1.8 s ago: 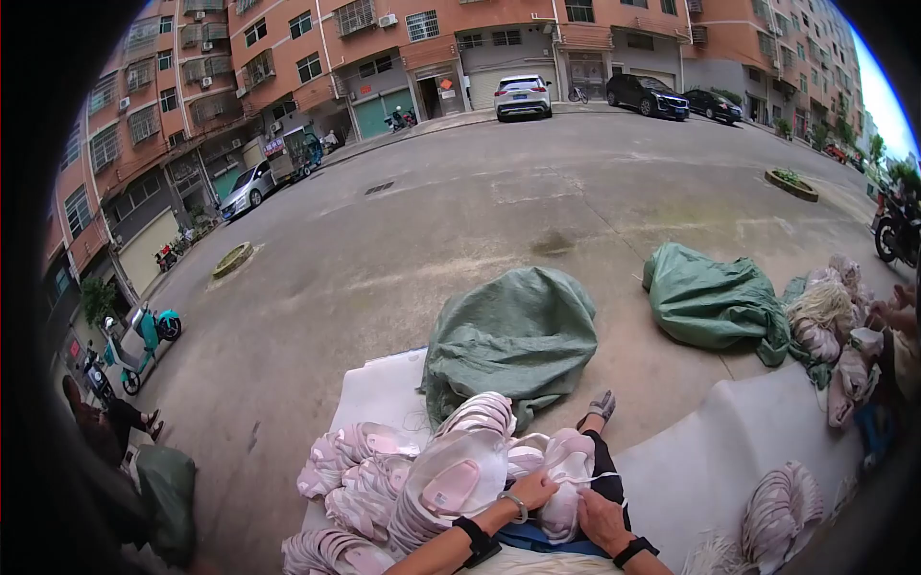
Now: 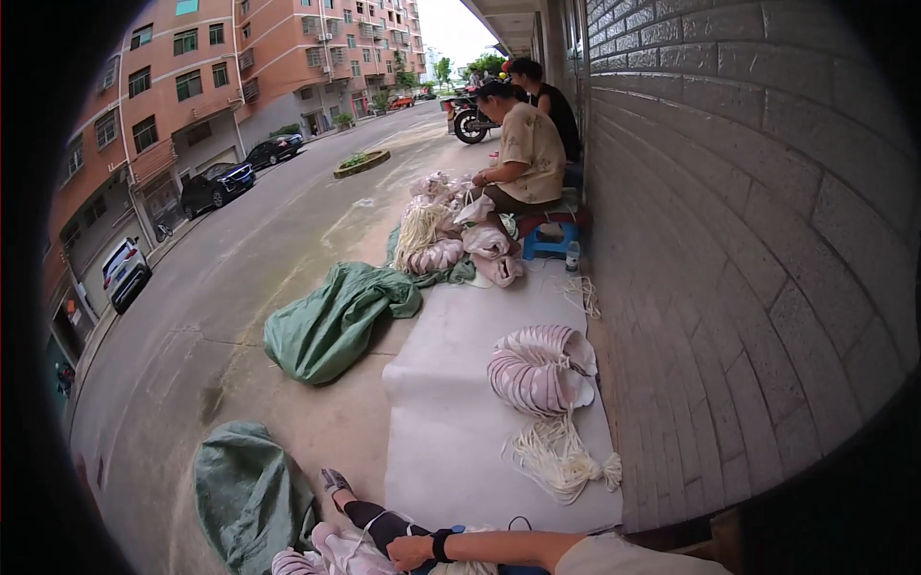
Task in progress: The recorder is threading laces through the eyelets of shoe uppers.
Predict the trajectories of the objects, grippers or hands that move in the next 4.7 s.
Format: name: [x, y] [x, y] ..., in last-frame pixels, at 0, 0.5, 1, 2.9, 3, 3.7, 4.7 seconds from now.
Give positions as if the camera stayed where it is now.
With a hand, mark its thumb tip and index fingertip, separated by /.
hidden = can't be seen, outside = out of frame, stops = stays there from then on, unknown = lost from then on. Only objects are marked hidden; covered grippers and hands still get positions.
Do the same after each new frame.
white flat shoelace: [371, 529] [374, 531] [388, 521] [367, 536] [368, 536] [364, 536] [370, 528]
right hand: [397, 566]/[403, 565] [399, 571]/[407, 568] [392, 570]/[393, 566] [386, 574]/[388, 574] [386, 574]/[389, 574] [380, 569]/[384, 568] [377, 570]/[385, 565]

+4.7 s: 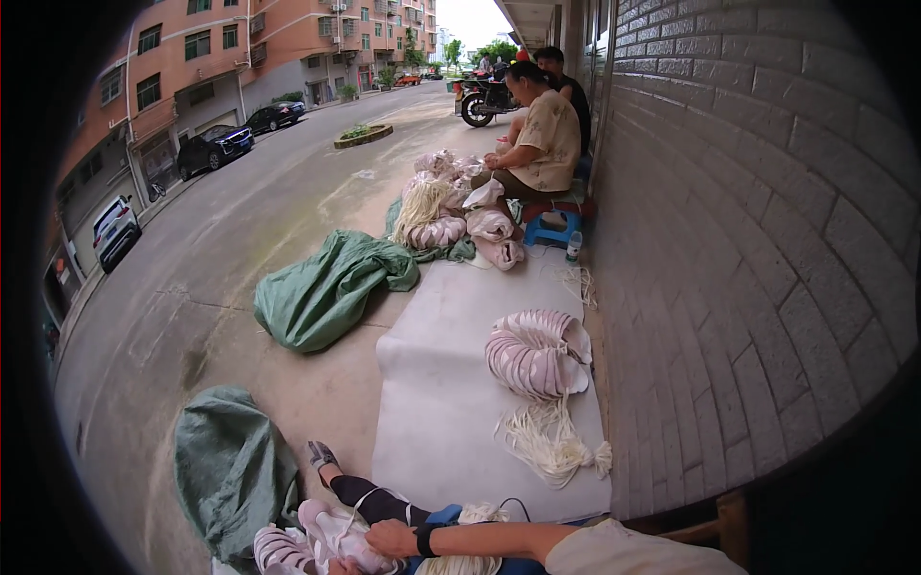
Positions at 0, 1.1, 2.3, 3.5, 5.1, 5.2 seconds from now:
white flat shoelace: [367, 503] [456, 528] [310, 535] outside [347, 537] [347, 537]
left hand: [353, 558]/[355, 564] [369, 572]/[389, 574] outside unknown
right hand: [372, 548]/[379, 542] [577, 416]/[580, 459] [493, 260]/[491, 243] [343, 539]/[344, 537] [356, 523]/[363, 521] [356, 523]/[364, 521]

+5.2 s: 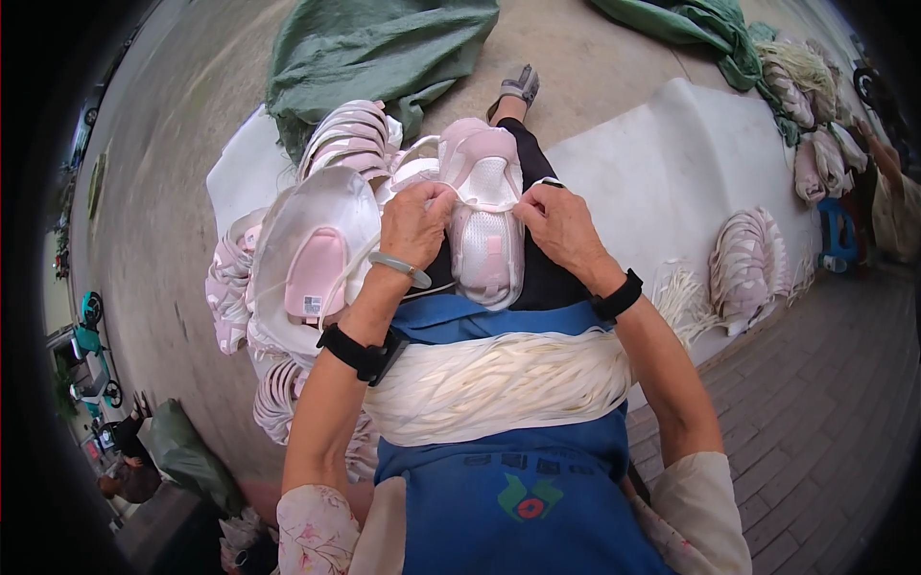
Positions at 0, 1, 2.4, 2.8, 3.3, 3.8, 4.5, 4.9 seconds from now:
pink and white shoe upper: [482, 213] [486, 213] [487, 203] [481, 205] [477, 205] [481, 201] [483, 194] [488, 205]
white flat shoelace: [485, 206] [496, 207] [511, 206] [497, 204] [492, 216] [506, 193] [509, 187] [485, 245]
left hand: [451, 192]/[450, 199] [471, 220]/[462, 193] [498, 226]/[490, 219] [470, 234]/[465, 216] [463, 224]/[456, 195] [452, 219]/[456, 199] [453, 217]/[455, 204] [457, 197]/[447, 173]
right hand: [521, 207]/[528, 211] [505, 244]/[526, 218] [514, 244]/[520, 228] [493, 238]/[491, 227] [468, 277]/[473, 268] [467, 222]/[482, 217] [463, 216]/[475, 215] [505, 313]/[527, 311]

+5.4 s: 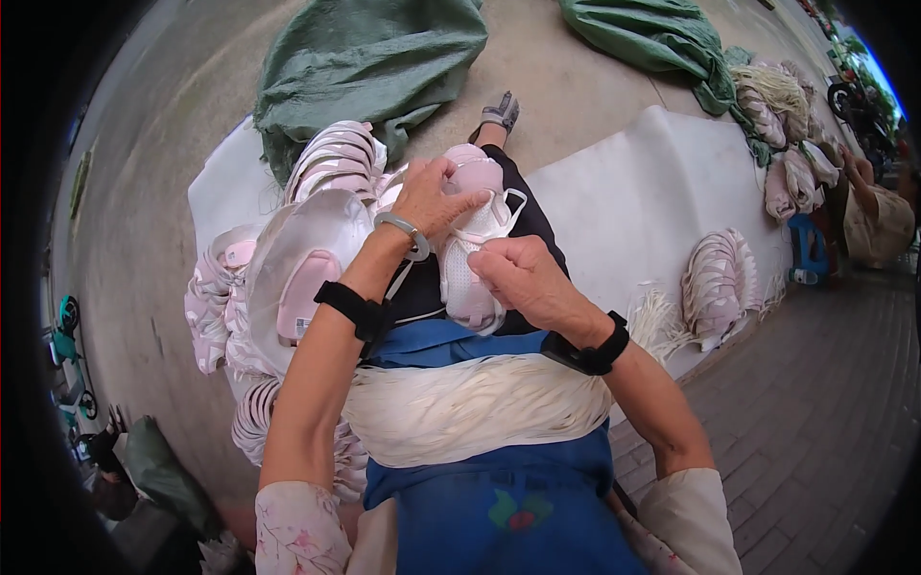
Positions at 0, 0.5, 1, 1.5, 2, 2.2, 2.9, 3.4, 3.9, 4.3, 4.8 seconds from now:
pink and white shoe upper: [472, 237] [466, 236] [471, 238] [470, 230] [469, 232] [472, 230] [469, 242] [469, 242] [469, 242] [469, 242] [496, 313]
white flat shoelace: [486, 233] [610, 281] [493, 243] [496, 238] [520, 261] [524, 262] [456, 305] [523, 287] [558, 355] [631, 508] [698, 414]
left hand: [485, 199]/[450, 174] [482, 171]/[463, 167] [449, 210]/[440, 214] [451, 220]/[445, 220] [447, 221]/[447, 227] [458, 253]/[447, 275] [473, 282]/[477, 307] [360, 212]/[373, 210] [357, 240]/[375, 235] [469, 320]/[494, 327] [489, 305]/[485, 263]
right hand: [484, 253]/[493, 285] [829, 357]/[821, 381] [524, 263]/[532, 255] [472, 256]/[480, 251] [457, 317]/[465, 320] [465, 323]/[474, 326] [455, 364]/[466, 359] [693, 293]/[676, 284] [782, 359]/[752, 357] unknown

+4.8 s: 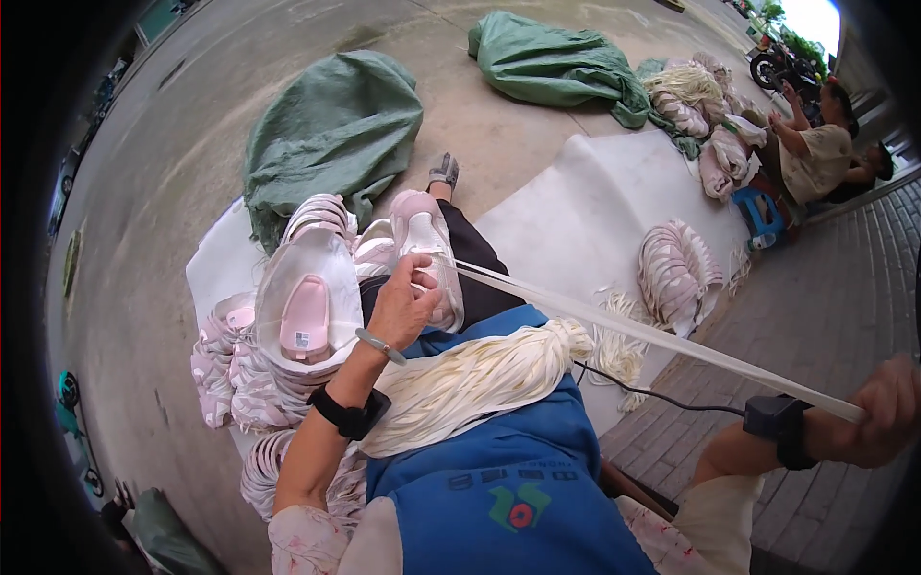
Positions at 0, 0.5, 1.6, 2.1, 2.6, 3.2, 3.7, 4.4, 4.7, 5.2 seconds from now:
pink and white shoe upper: [427, 259] [569, 299] stops
white flat shoelace: [633, 328] [709, 226] [753, 352] [821, 450] [769, 406] [522, 403] [594, 343] [797, 412] [805, 408] [618, 436]
left hand: [442, 293]/[435, 264] [485, 261]/[481, 268] [674, 319]/[641, 312] [756, 432]/[743, 387] [717, 409]/[702, 370] [485, 405]/[492, 420] [562, 454]/[586, 427] [711, 482]/[716, 450] [722, 450]/[727, 433] [447, 277]/[456, 337]

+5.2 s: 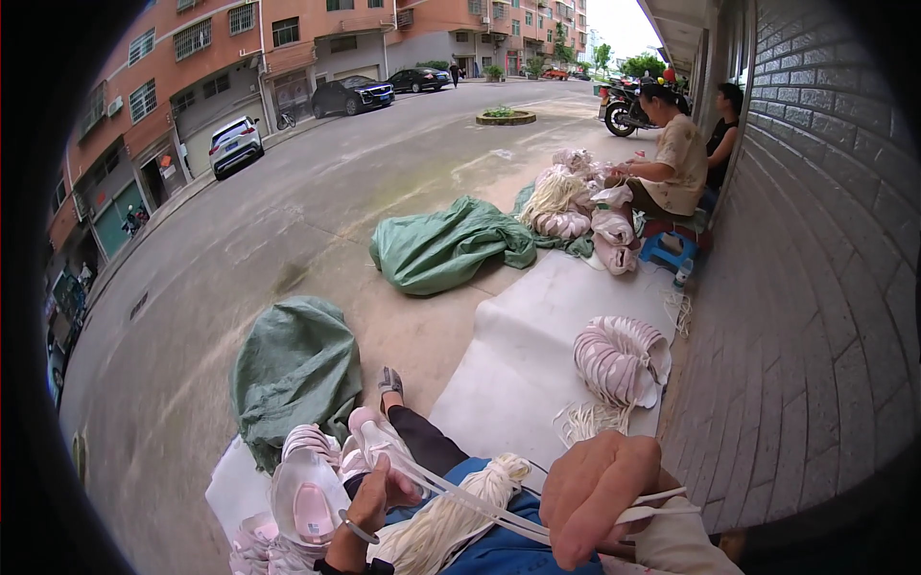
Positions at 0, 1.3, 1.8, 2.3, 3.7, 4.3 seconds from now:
white flat shoelace: [482, 506] [378, 464] [384, 466] [390, 468] [367, 450] [415, 450]
left hand: [383, 456]/[405, 492] [370, 478]/[374, 482] [385, 482]/[390, 493] [415, 493]/[417, 495] [199, 554]/[199, 542] [368, 469]/[365, 465]
right hand: [609, 540]/[565, 549] [410, 490]/[414, 490] [397, 485]/[404, 494] [385, 466]/[380, 476] [463, 428]/[470, 437] [468, 444]/[474, 446]

